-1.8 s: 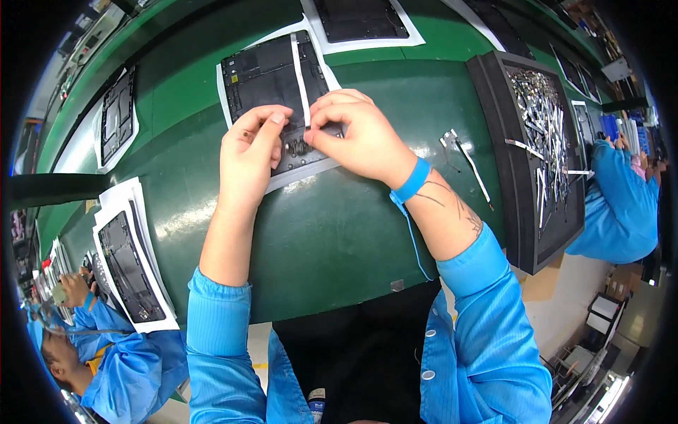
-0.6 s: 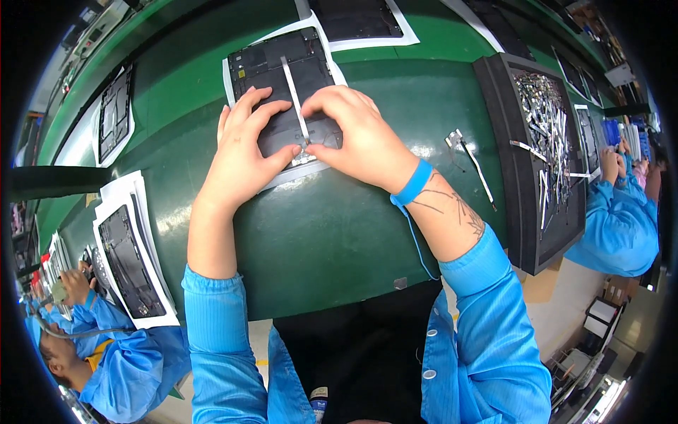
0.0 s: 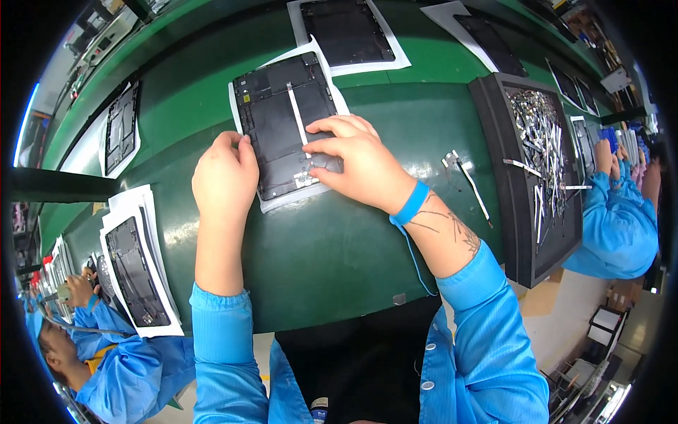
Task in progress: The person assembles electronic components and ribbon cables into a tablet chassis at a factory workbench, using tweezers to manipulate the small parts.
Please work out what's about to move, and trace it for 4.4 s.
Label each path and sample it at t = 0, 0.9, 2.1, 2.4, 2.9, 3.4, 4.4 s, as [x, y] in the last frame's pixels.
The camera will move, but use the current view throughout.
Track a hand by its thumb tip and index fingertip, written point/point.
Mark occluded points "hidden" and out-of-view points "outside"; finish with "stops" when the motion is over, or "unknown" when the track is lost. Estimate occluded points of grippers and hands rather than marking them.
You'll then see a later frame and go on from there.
black tablet chassis: [288, 121] [288, 117] [278, 114] [215, 105] [171, 99] [160, 113] [160, 113]
white protective sheet: [289, 124] [292, 121] [289, 123] [235, 108] [180, 100] [162, 115] [162, 115]
ribbon cable with small circuit board: [299, 123] [303, 117] [293, 119] [224, 100] [176, 95] [164, 111] [164, 111]
black tablet chassis: [345, 32] [345, 32] [345, 32] [345, 32] [345, 32] [345, 32] [329, 111]
white protective sheet: [347, 36] [347, 36] [347, 36] [347, 36] [347, 36] [347, 36] [334, 114]
left hand: [247, 140]/[236, 139] [264, 128]/[259, 116] [244, 128]/[233, 112] [186, 123]/[180, 120] [164, 130]/[148, 134] [194, 132]/[171, 120] [278, 184]/[279, 178]
right hand: [319, 171]/[311, 151] [321, 168]/[309, 143] [321, 153]/[313, 140] [331, 139]/[324, 130] [323, 154]/[319, 144] [315, 152]/[312, 145] [423, 140]/[423, 128]

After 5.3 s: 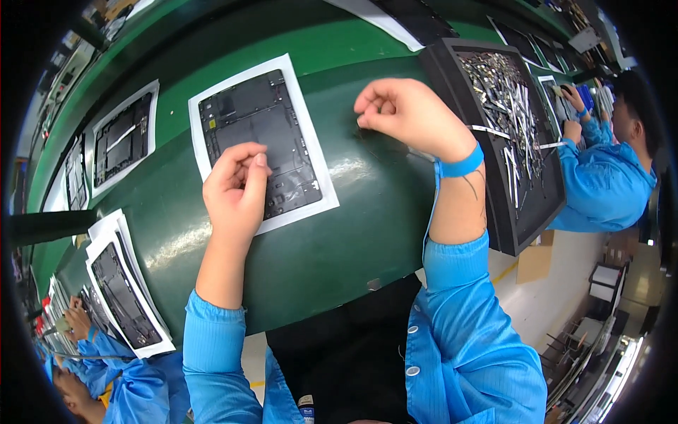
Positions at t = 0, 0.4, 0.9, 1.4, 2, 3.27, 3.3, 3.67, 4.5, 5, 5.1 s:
ribbon cable with small circuit board: hidden [305, 184] [286, 157] [239, 143] [249, 117] [281, 129] [281, 129] [285, 130] stops
left hand: [262, 158]/[262, 149] [272, 161]/[265, 137] [249, 156]/[245, 146] [204, 155]/[198, 143] [242, 153]/[214, 139] [269, 164]/[273, 156] [270, 164]/[274, 156] [271, 166]/[277, 158] [273, 167]/[274, 149] [270, 168]/[276, 157] [271, 169]/[276, 159]
right hand: [364, 122]/[361, 112] [272, 146]/[271, 137] [297, 156]/[299, 147] [298, 171]/[298, 155] [288, 177]/[295, 167] [287, 170]/[290, 169] [287, 171]/[290, 170] [289, 173]/[294, 172] stops

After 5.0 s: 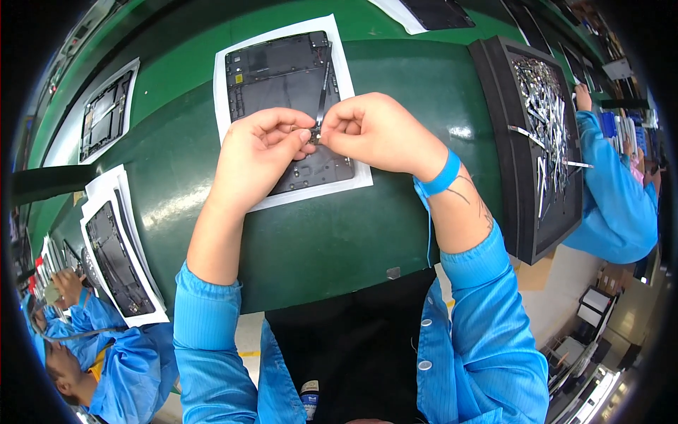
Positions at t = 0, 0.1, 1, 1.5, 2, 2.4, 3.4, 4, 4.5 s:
black tablet chassis: [287, 108] [287, 108] [287, 108] [285, 113] [283, 114] [286, 118] [280, 104] [176, 67] [177, 41]
white protective sheet: [289, 110] [289, 110] [289, 110] [287, 115] [287, 116] [288, 120] [280, 107] [182, 70] [175, 51]
ribbon cable with small circuit board: [322, 98] [324, 99] [323, 96] [300, 126] [288, 126] [289, 127] [287, 114] [186, 58] [184, 38]
left hand: [302, 133]/[309, 123] [304, 134]/[310, 124] [306, 133]/[312, 125] [250, 98]/[255, 90] [232, 103]/[220, 123] [232, 105]/[221, 125] [225, 89]/[237, 92] [158, 99]/[164, 102] [233, 88]/[228, 66]
right hand: [330, 137]/[328, 138] [329, 140]/[326, 141] [317, 142]/[324, 141] [312, 173]/[322, 167] [302, 184]/[315, 179] [305, 181]/[317, 172] [306, 155]/[304, 148] [309, 129]/[308, 121] [315, 116]/[313, 112]

